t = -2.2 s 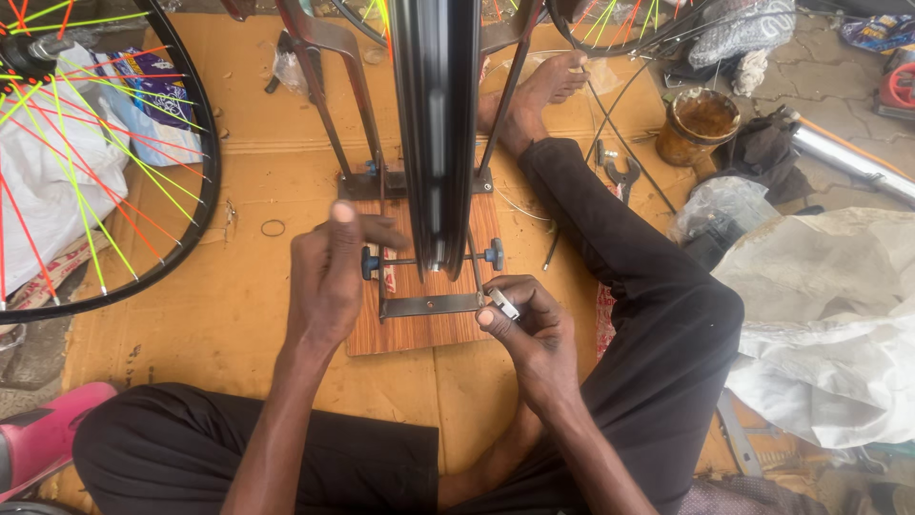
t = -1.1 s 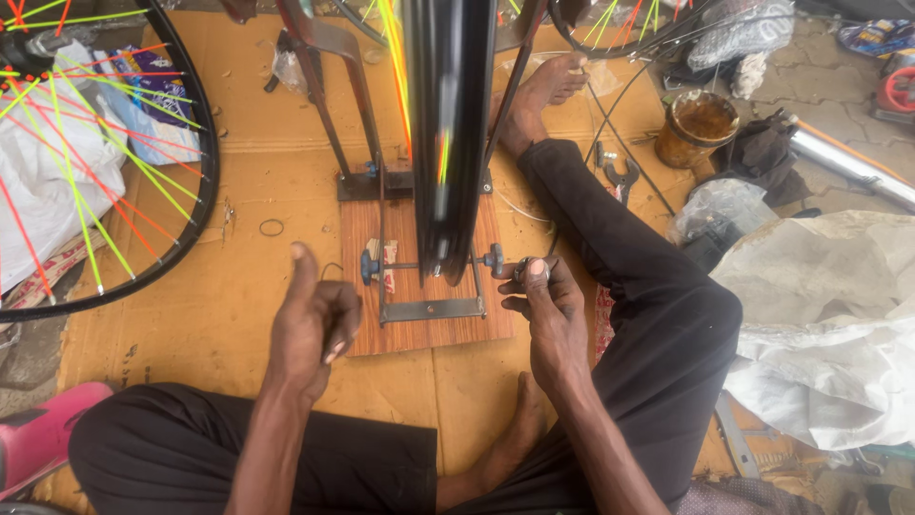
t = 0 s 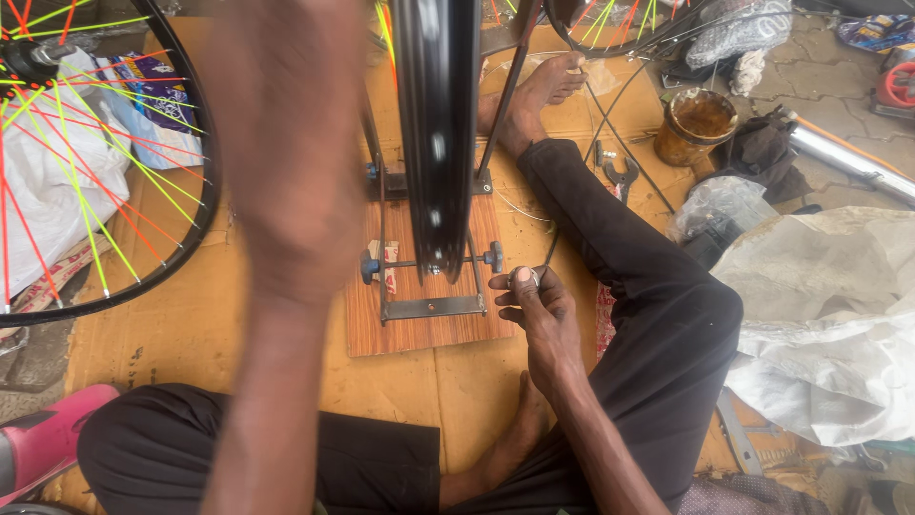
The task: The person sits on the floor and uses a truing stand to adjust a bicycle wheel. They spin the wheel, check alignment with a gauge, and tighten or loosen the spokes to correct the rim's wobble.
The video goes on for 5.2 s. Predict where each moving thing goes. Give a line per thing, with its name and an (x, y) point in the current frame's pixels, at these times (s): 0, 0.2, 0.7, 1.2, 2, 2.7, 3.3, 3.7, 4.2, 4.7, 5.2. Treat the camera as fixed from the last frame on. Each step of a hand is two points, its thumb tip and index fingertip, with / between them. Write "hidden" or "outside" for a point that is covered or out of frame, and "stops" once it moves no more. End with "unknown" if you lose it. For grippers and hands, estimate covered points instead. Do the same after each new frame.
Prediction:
black bicycle wheel with neon spokes: (435, 100) (438, 101) (432, 99) (432, 102) (431, 100) (406, 95) (399, 83) (439, 28) outside outside outside
round silver spoke wrench: (526, 278) (526, 278) (527, 273) (523, 275) (522, 280) (526, 263) (520, 232) hidden hidden hidden hidden
left hand: (257, 106)/(334, 92) (332, 215)/(409, 193) (378, 267)/(388, 227) (449, 282)/(418, 262) (433, 277)/(403, 250) (442, 286)/(436, 263) (440, 279)/(438, 268) (441, 188)/(392, 122) outside outside outside
right hand: (523, 269)/(509, 283) (524, 269)/(511, 281) (520, 267)/(508, 279) (516, 269)/(507, 284) (513, 274)/(505, 288) (520, 271)/(514, 265) (501, 255)/(525, 208) (471, 150)/(491, 62) outside outside outside

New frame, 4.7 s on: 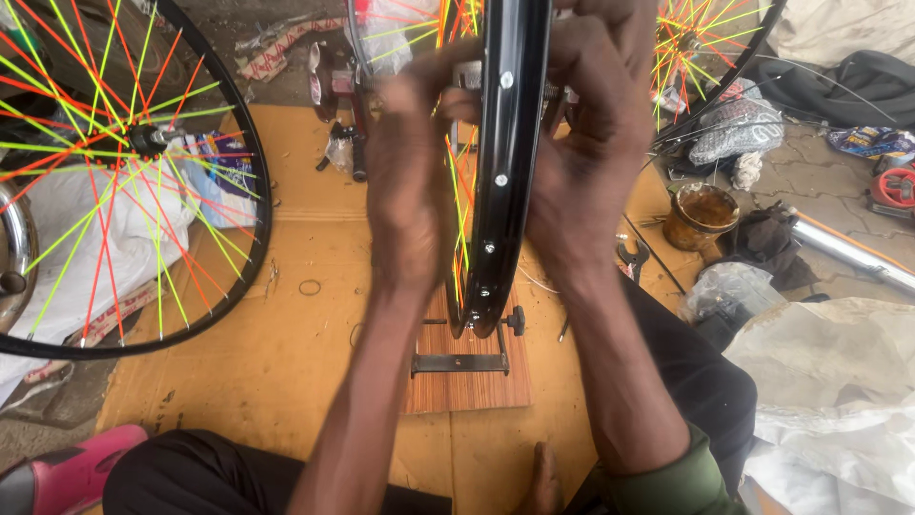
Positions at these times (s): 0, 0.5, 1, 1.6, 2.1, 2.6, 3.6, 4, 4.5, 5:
round silver spoke wrench: hidden hidden hidden hidden hidden (544, 140) (491, 101) (468, 84) (466, 102) (464, 122)
left hand: (412, 95)/(479, 55) (443, 71)/(459, 25) (527, 218)/(457, 101) (530, 152)/(458, 61) (441, 34)/(508, 104) (534, 246)/(459, 146) (551, 173)/(459, 73) (425, 110)/(458, 73) (427, 70)/(516, 83) (486, 255)/(467, 218)
right hand: (452, 80)/(514, 86) (486, 100)/(519, 97) (511, 178)/(521, 128) (471, 112)/(502, 72) (507, 115)/(517, 92) (522, 166)/(551, 108) (496, 127)/(520, 104) (501, 116)/(514, 100) (468, 131)/(504, 64) (496, 117)/(501, 104)

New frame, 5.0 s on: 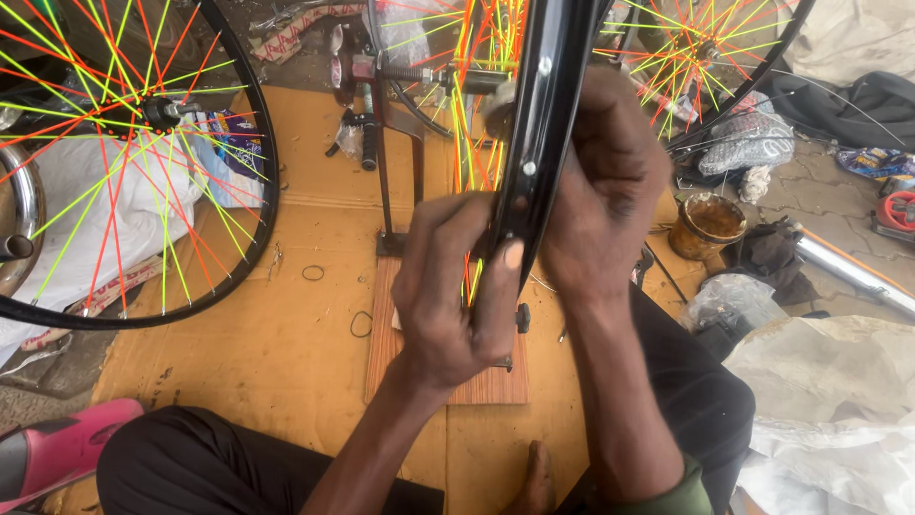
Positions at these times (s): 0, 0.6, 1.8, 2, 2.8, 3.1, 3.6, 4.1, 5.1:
black bicycle wheel with neon spokes: (526, 122) (536, 107) (530, 121) (545, 141) (527, 172) (515, 188) (476, 192) (478, 190) (500, 197)
round silver spoke wrench: (500, 109) hidden hidden hidden (574, 111) (567, 275) (518, 366) stops
left hand: (509, 246)/(492, 207) (542, 114)/(518, 55) (506, 27)/(521, 70) (544, 86)/(513, 43) (525, 77)/(509, 114) (504, 289)/(498, 221) (405, 261)/(430, 250) (409, 276)/(429, 256) (386, 250)/(414, 197)
right hand: (533, 105)/(539, 93) (524, 91)/(534, 81) (528, 145)/(555, 108) (528, 160)/(548, 143) (552, 147)/(572, 111) (546, 295)/(565, 256) (501, 382)/(524, 344) (498, 378)/(520, 338) (497, 378)/(520, 337)

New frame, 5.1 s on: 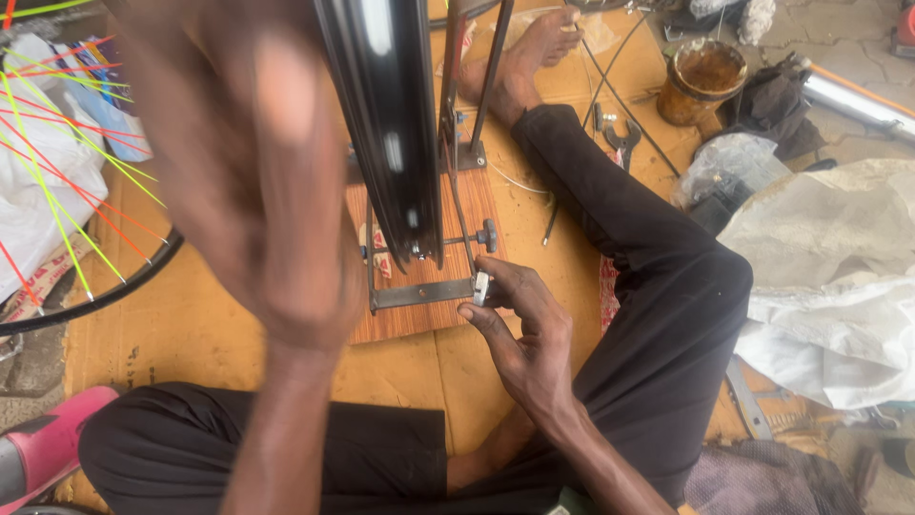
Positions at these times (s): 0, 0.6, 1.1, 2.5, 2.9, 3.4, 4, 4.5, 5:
black bicycle wheel with neon spokes: (386, 86) (417, 96) (405, 114) (396, 124) (403, 107) (395, 96) (390, 98) (396, 99) (386, 102)
round silver spoke wrench: (482, 288) (479, 289) (474, 294) (538, 245) (534, 256) (532, 259) (538, 252) (523, 278) (502, 287)
left hand: (208, 206)/(262, 110) (281, 192)/(339, 172) (258, 222)/(323, 201) (272, 203)/(271, 142) (306, 41)/outside (304, 217)/(367, 189) (360, 265)/(356, 189) (192, 72)/(295, 37) (250, 200)/(333, 178)
right hand: (462, 310)/(482, 260) (461, 314)/(478, 262) (453, 317)/(472, 265) (566, 247)/(525, 240) (560, 254)/(519, 248) (556, 257)/(522, 251) (564, 249)/(523, 249) (528, 284)/(518, 263) (480, 308)/(503, 266)

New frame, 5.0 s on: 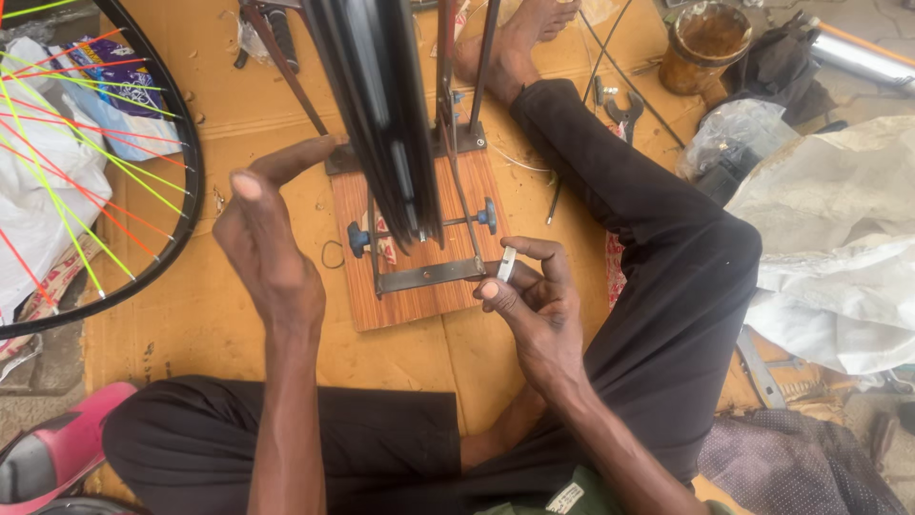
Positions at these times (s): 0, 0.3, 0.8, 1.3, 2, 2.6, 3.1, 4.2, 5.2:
black bicycle wheel with neon spokes: (377, 79) (375, 75) (371, 77) (374, 71) (369, 61) (345, 66) (340, 62) outside outside
round silver spoke wrench: (506, 265) (508, 264) (509, 263) (509, 263) (509, 256) (540, 209) (525, 190) hidden hidden
left hand: (247, 183)/(330, 160) (403, 244)/(377, 209) (433, 243)/(408, 231) (429, 233)/(413, 226) (409, 229)/(403, 198) (429, 248)/(419, 229) (430, 244)/(421, 222) outside outside
right hand: (485, 286)/(507, 244) (487, 285)/(507, 245) (491, 281)/(508, 243) (490, 285)/(509, 244) (491, 279)/(505, 237) (518, 238)/(534, 185) (510, 214)/(543, 147) outside outside

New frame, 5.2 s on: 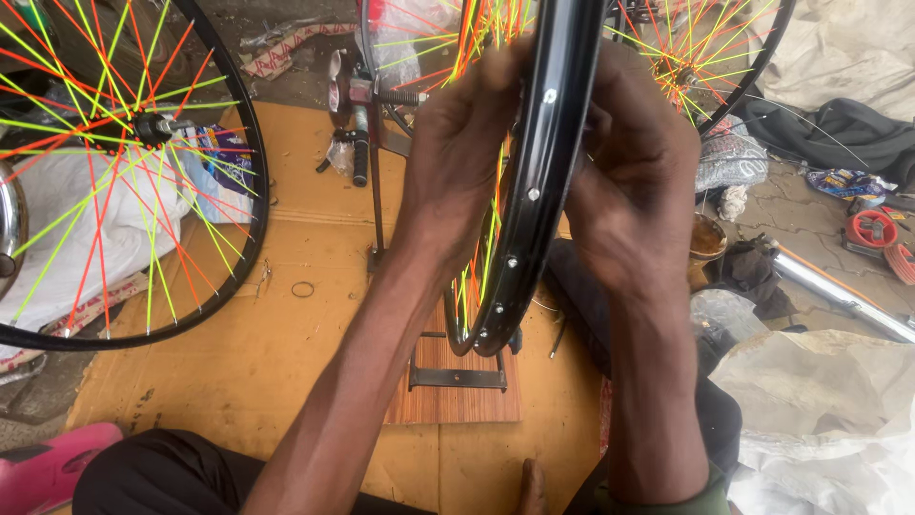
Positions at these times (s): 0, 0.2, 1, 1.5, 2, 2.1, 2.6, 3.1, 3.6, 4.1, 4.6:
round silver spoke wrench: hidden hidden hidden (518, 97) (524, 64) (537, 82) (592, 161) (546, 149) (501, 137) (502, 138) (501, 129)
left hand: (494, 63)/(555, 92) (429, 143)/(475, 113) (545, 144)/(505, 71) (544, 140)/(469, 54) (491, 50)/(556, 73) (513, 33)/(578, 75) (551, 318)/(488, 224) (571, 226)/(503, 99) (485, 186)/(506, 112) (448, 109)/(526, 138) (439, 99)/(539, 114)
right hand: (527, 134)/(555, 68) (509, 104)/(568, 90) (550, 91)/(552, 79) (503, 133)/(520, 56) (558, 99)/(567, 82) (553, 116)/(568, 110) (557, 185)/(593, 143) (534, 131)/(518, 102) (499, 162)/(551, 147) (470, 153)/(560, 138) (480, 136)/(564, 119)

